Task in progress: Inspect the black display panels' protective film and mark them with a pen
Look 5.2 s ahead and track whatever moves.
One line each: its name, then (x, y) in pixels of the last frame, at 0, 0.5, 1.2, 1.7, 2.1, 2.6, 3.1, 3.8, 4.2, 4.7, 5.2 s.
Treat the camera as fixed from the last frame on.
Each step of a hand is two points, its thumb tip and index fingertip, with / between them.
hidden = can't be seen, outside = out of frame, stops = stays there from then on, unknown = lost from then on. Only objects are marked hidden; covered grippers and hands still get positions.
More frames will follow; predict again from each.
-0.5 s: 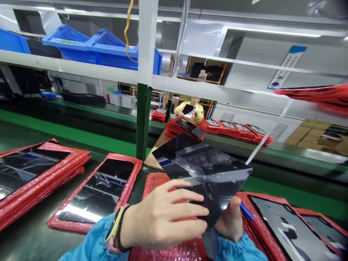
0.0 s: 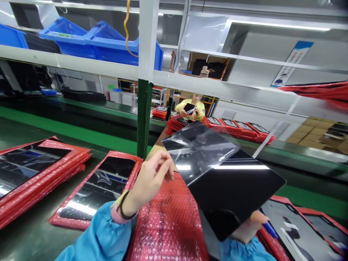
blue pen: (269, 228) (254, 213) (232, 216) (210, 191) (233, 215) (235, 228) (264, 245) (233, 233) (220, 220) (224, 226) (267, 226)
black display panel: (223, 178) (195, 165) (177, 150) (171, 150) (175, 152) (180, 165) (170, 172) (178, 197) (180, 195) (182, 190) (193, 193)
left hand: (173, 161)/(171, 167) (149, 147)/(151, 146) (131, 148)/(133, 147) unknown
right hand: (253, 206)/(221, 195) (236, 186)/(220, 173) (204, 193)/(218, 165) (189, 185)/(210, 164) (201, 193)/(215, 165) (206, 203)/(202, 179) (223, 205)/(212, 197) (194, 203)/(194, 179) (194, 205)/(234, 184) (186, 206)/(223, 213) (212, 207)/(220, 194)

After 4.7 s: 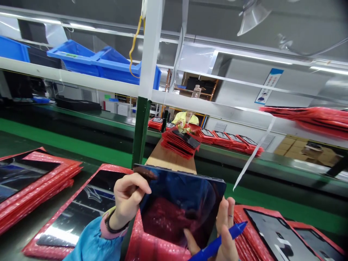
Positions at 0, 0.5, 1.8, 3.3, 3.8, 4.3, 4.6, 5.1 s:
blue pen: (219, 243) (258, 240) (240, 211) hidden (230, 204) (221, 199) (208, 201) (191, 216)
black display panel: (178, 207) (185, 211) (193, 213) (179, 223) (181, 227) (182, 229) (171, 238) (155, 255)
left hand: (145, 185)/(148, 193) (152, 197)/(158, 196) (184, 226)/(189, 191) (168, 170)/(169, 163) (167, 169)/(174, 161) (167, 169)/(172, 160) (158, 173)/(159, 162) (138, 229)/(139, 218)
right hand: (181, 224)/(217, 229) (207, 223)/(214, 210) (222, 200)/(232, 202) (210, 188)/(214, 190) (205, 193)/(210, 189) (202, 188)/(206, 181) (192, 193)/(197, 183) (180, 206)/(185, 196)

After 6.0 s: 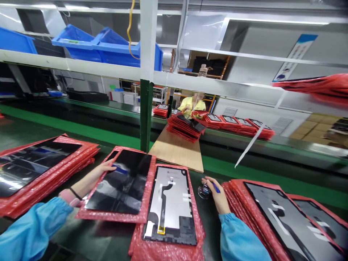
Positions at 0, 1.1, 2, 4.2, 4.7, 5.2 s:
blue pen: (215, 187) (206, 215) (209, 210) hidden (222, 190) (212, 195)
black display panel: (122, 181) (110, 172) stops
black display panel: (171, 204) (171, 204) (171, 204) (216, 165) (180, 146) (179, 148)
red bubble-wrap sleeve: (121, 184) (110, 174) stops
left hand: (120, 168)/(120, 160) (149, 187)/(151, 180) (152, 189)/(151, 182) (169, 140)/(167, 145) (141, 135)/(142, 133) (138, 134)/(139, 132)
right hand: (206, 178)/(205, 178) (184, 205)/(194, 217) (193, 196)/(193, 208) unknown

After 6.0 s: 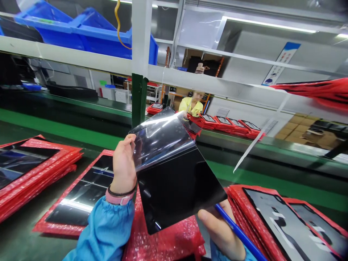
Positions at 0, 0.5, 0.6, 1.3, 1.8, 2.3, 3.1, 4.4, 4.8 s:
blue pen: (239, 232) (236, 231) (237, 231) (250, 227) (243, 229) (234, 234) (231, 235) hidden hidden
black display panel: (175, 170) (173, 170) (173, 170) (170, 172) (180, 195) (183, 196) (190, 193) (220, 198) (219, 202)
right hand: (201, 210)/(194, 190) (204, 215)/(196, 191) (205, 214)/(196, 188) (208, 198)/(203, 186) (207, 197)/(202, 178) (193, 211)/(198, 178) (203, 210)/(229, 216) (236, 193)/(245, 209) unknown

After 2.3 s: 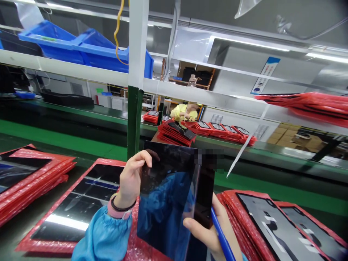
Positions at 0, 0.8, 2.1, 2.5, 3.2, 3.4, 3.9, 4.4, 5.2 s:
blue pen: (222, 236) (218, 236) hidden hidden (254, 201) (252, 201) (243, 200) (247, 202) (249, 205)
black display panel: (175, 202) (181, 198) (207, 202) (200, 206) (208, 205) (204, 205) (193, 205) (192, 210) (190, 214)
left hand: (146, 160)/(148, 168) (154, 173)/(154, 179) (178, 196)/(161, 154) (188, 211)/(174, 167) (191, 218)/(181, 177) (190, 216)/(188, 176) (185, 197)/(186, 160) (178, 190)/(185, 159) (175, 169)/(179, 152)
right hand: (184, 216)/(190, 184) (195, 216)/(213, 217) (226, 197)/(234, 213) unknown

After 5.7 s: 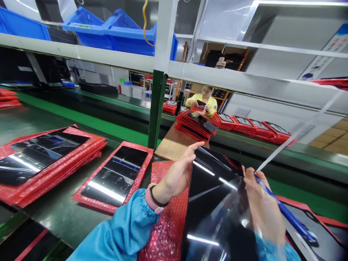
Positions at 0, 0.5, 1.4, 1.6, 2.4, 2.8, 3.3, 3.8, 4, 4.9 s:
blue pen: (284, 209) (219, 179) (232, 203) (235, 207) (241, 221) (229, 229) (215, 232) (218, 229) (219, 227) (285, 240)
black display panel: (219, 210) (185, 210) (175, 214) (174, 213) (111, 184) (112, 173) stops
black display panel: hidden hidden hidden hidden (177, 211) (177, 211) (177, 211) (177, 211) (178, 208) (191, 186)
red bubble-wrap sleeve: (170, 217) (170, 217) (178, 221) (178, 218) (114, 187) (114, 177) stops
left hand: (197, 157)/(203, 143) (154, 169)/(154, 161) (162, 192)/(151, 191) (162, 191)/(152, 190) (114, 170)/(115, 163) (113, 161)/(113, 155) (147, 186)/(148, 177) (158, 195)/(157, 188) (170, 188)/(166, 186) (181, 157)/(178, 142)
right hand: (246, 178)/(259, 174) (198, 169)/(203, 166) (222, 189)/(220, 189) (220, 189)/(218, 189) (230, 196)/(228, 193) (213, 205)/(203, 206) (190, 217)/(199, 233) (192, 214)/(200, 229) (196, 211)/(199, 224) (244, 194)/(229, 188)

